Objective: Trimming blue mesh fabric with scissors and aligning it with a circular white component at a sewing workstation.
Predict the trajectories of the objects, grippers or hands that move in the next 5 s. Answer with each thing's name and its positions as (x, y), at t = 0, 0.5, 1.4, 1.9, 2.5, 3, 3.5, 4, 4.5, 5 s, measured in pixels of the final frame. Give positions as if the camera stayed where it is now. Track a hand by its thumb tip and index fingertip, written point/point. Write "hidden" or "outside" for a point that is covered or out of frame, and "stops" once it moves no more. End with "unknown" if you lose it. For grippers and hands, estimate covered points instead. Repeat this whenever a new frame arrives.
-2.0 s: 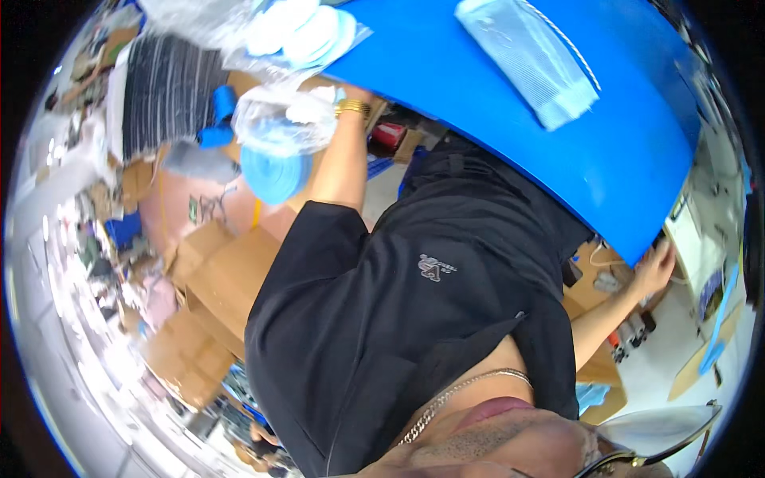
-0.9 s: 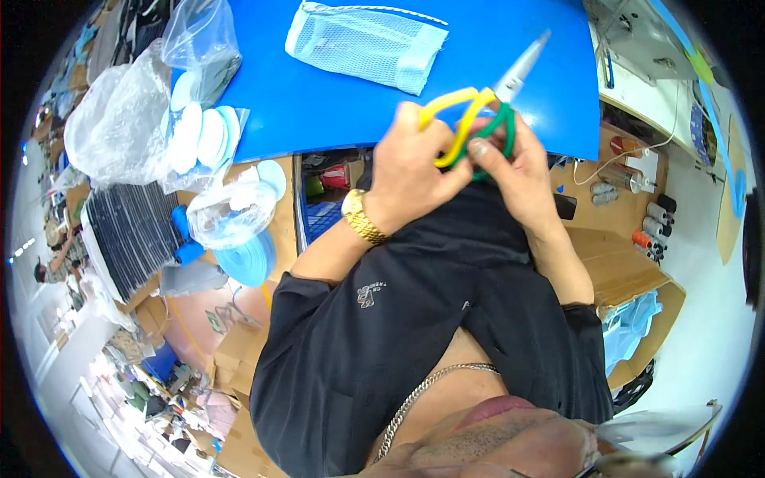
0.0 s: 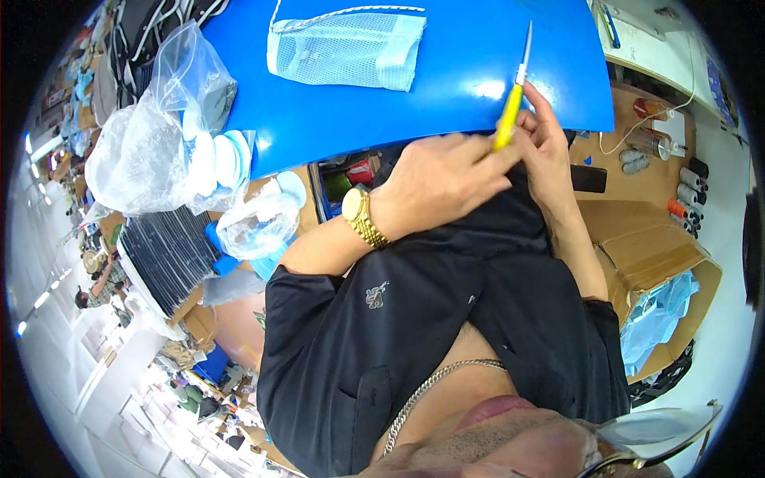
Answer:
yellow and green scissors: (515, 96) (527, 117) (495, 109) (500, 112) (520, 104) (497, 48) (518, 42) (507, 103) (513, 87) outside
light blue mesh drawstring pouch: (345, 50) (374, 64) (400, 105) (403, 107) (401, 90) (410, 49) (401, 83) (398, 79) (388, 71) (379, 11)
left hand: (502, 191)/(507, 158) (386, 40)/(379, 31) (424, 78)/(425, 72) (432, 84)/(429, 80) (427, 69)/(429, 59) (439, 77)/(433, 52) (443, 60)/(427, 41) (424, 40)/(414, 30) (408, 28)/(402, 24) outside
right hand: (503, 128)/(516, 83) (504, 145)/(516, 99) (481, 148)/(478, 79) (488, 145)/(484, 85) (495, 126)/(500, 79) (456, 72)/(468, 36) (488, 62)/(491, 17) (478, 132)/(500, 72) (490, 106)/(506, 63) (426, 4)/outside

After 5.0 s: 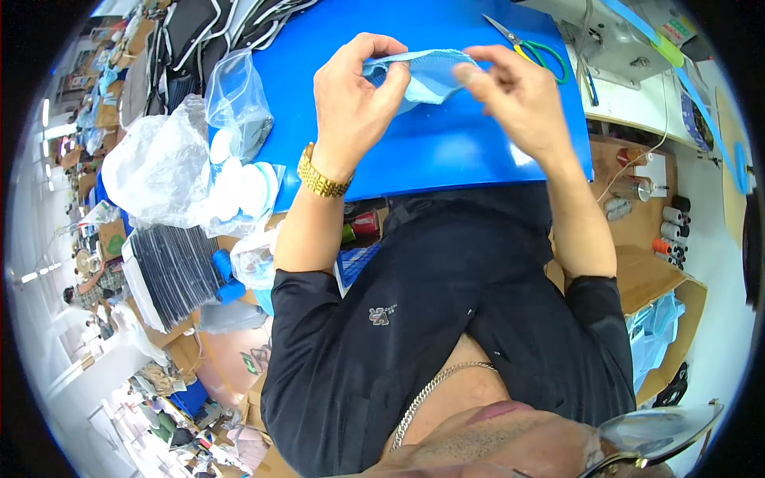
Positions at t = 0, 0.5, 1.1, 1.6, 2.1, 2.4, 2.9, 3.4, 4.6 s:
light blue mesh drawstring pouch: (424, 79) (407, 102) (454, 99) (455, 91) (469, 87) (469, 89) (461, 76) (453, 81) (404, 26)
round white-blue fabric piece: hidden hidden hidden hidden (211, 171) (213, 165) (216, 129) (316, 68) (415, 73)
left hand: (400, 60)/(398, 49) (382, 92)/(391, 81) (428, 72)/(426, 58) (258, 181)/(255, 178) (222, 194)/(213, 199) (219, 171)/(209, 171) (221, 142)/(217, 132) (308, 85)/(301, 75) (395, 81)/(398, 85)
right hand: (455, 76)/(467, 63) (448, 120)/(432, 101) (489, 123)/(483, 121) (486, 108)/(482, 103) (501, 104)/(497, 100) (502, 107)/(498, 103) (499, 95)/(505, 88) (502, 103)/(489, 99) (447, 83)/(453, 92)

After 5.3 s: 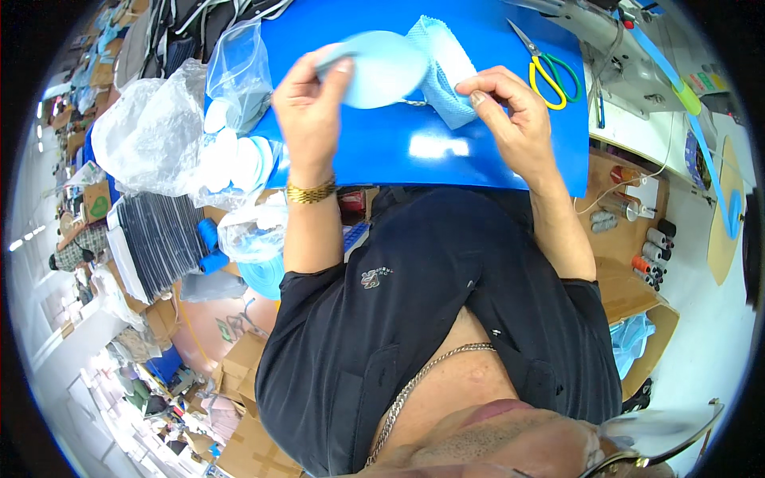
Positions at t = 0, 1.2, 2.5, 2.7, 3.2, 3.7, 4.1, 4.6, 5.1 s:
light blue mesh drawstring pouch: (445, 72) (444, 97) (431, 74) (429, 74) (434, 75) (439, 78) (477, 123) (488, 57) (488, 48)
round white-blue fabric piece: (374, 69) (436, 141) (424, 134) (425, 134) (425, 133) (424, 138) (434, 97) (471, 17) (482, 9)
left hand: (346, 62)/(343, 48) (424, 131)/(434, 120) (429, 103)/(422, 90) (428, 99)/(419, 87) (427, 91)/(423, 83) (431, 96)/(429, 89) (445, 57)/(444, 54) outside outside
right hand: (471, 97)/(465, 92) (460, 107)/(460, 98) (449, 113)/(459, 110) (448, 113)/(460, 111) (451, 114)/(463, 111) (458, 116)/(466, 114) (470, 92)/(469, 98) (505, 27)/(495, 35) (516, 16)/(506, 24)

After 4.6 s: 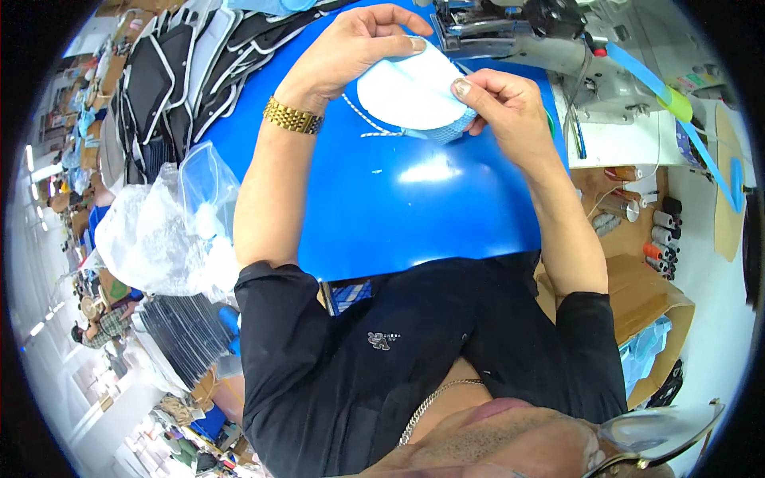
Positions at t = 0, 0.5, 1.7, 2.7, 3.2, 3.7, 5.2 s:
light blue mesh drawstring pouch: (442, 128) (441, 114) (427, 92) (437, 97) (416, 91) (423, 125) (443, 149)
round white-blue fabric piece: (412, 87) (425, 70) (413, 47) (405, 28) (416, 45) (397, 81) (402, 113)
left hand: (418, 47)/(427, 38) (422, 25)/(428, 13) unknown
right hand: (453, 88)/(446, 96) (464, 67)/(456, 75) (451, 54)/(439, 63) (449, 53)/(439, 59) (449, 50)/(438, 56) (431, 85)/(429, 88) (430, 106)/(432, 102)

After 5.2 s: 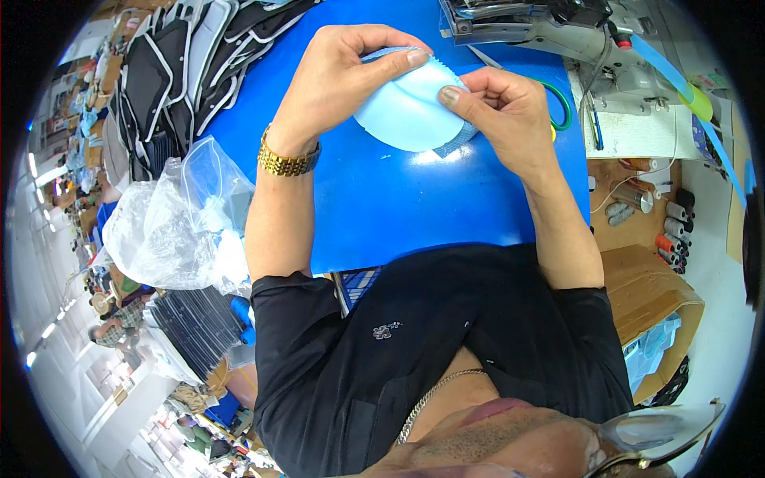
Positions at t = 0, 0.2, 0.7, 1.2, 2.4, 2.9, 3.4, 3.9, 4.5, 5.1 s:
light blue mesh drawstring pouch: (455, 142) (456, 140) (440, 110) (435, 97) (452, 47) (459, 29) (460, 22) (460, 25) (449, 34) (430, 80)
round white-blue fabric piece: (411, 104) (411, 96) (422, 50) (426, 35) outside outside outside outside outside hidden
small white label strip: hidden hidden hidden hidden hidden hidden hidden hidden (264, 230) (429, 137)
left hand: (418, 59)/(421, 52) (420, 49)/(422, 47) (438, 11)/(441, 9) outside (332, 164)/(328, 157) (262, 290)/(267, 293) (306, 290)/(298, 293) (302, 291)/(300, 292) (258, 251)/(262, 244) (405, 148)/(412, 143)
right hand: (441, 97)/(443, 92) (445, 93)/(445, 87) (458, 59)/(452, 59) (461, 51)/(454, 52) (516, 24)/(502, 20) outside outside outside (502, 7)/(494, 4) (456, 165)/(454, 141)

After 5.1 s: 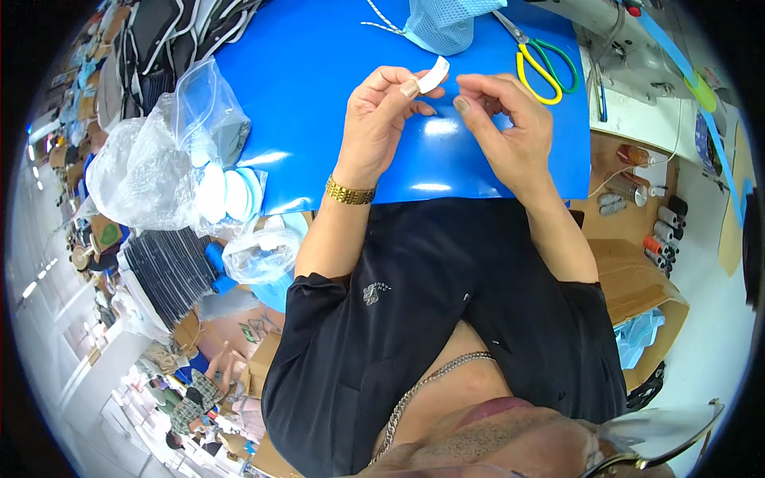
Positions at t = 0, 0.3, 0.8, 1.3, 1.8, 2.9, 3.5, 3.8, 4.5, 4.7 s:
small white label strip: (434, 76) (432, 83) (446, 82) (441, 85) (436, 90) outside outside stops
left hand: (408, 84)/(416, 81) (412, 91)/(418, 87) (426, 93)/(418, 65) (438, 92)/(435, 90) (438, 90)/(436, 78) outside outside outside outside outside
right hand: (459, 105)/(460, 81) (450, 115)/(454, 85) (470, 85)/(456, 75) (469, 88)/(459, 74) (443, 110)/(435, 103) (503, 13)/(496, 8) outside outside/(463, 2) stops

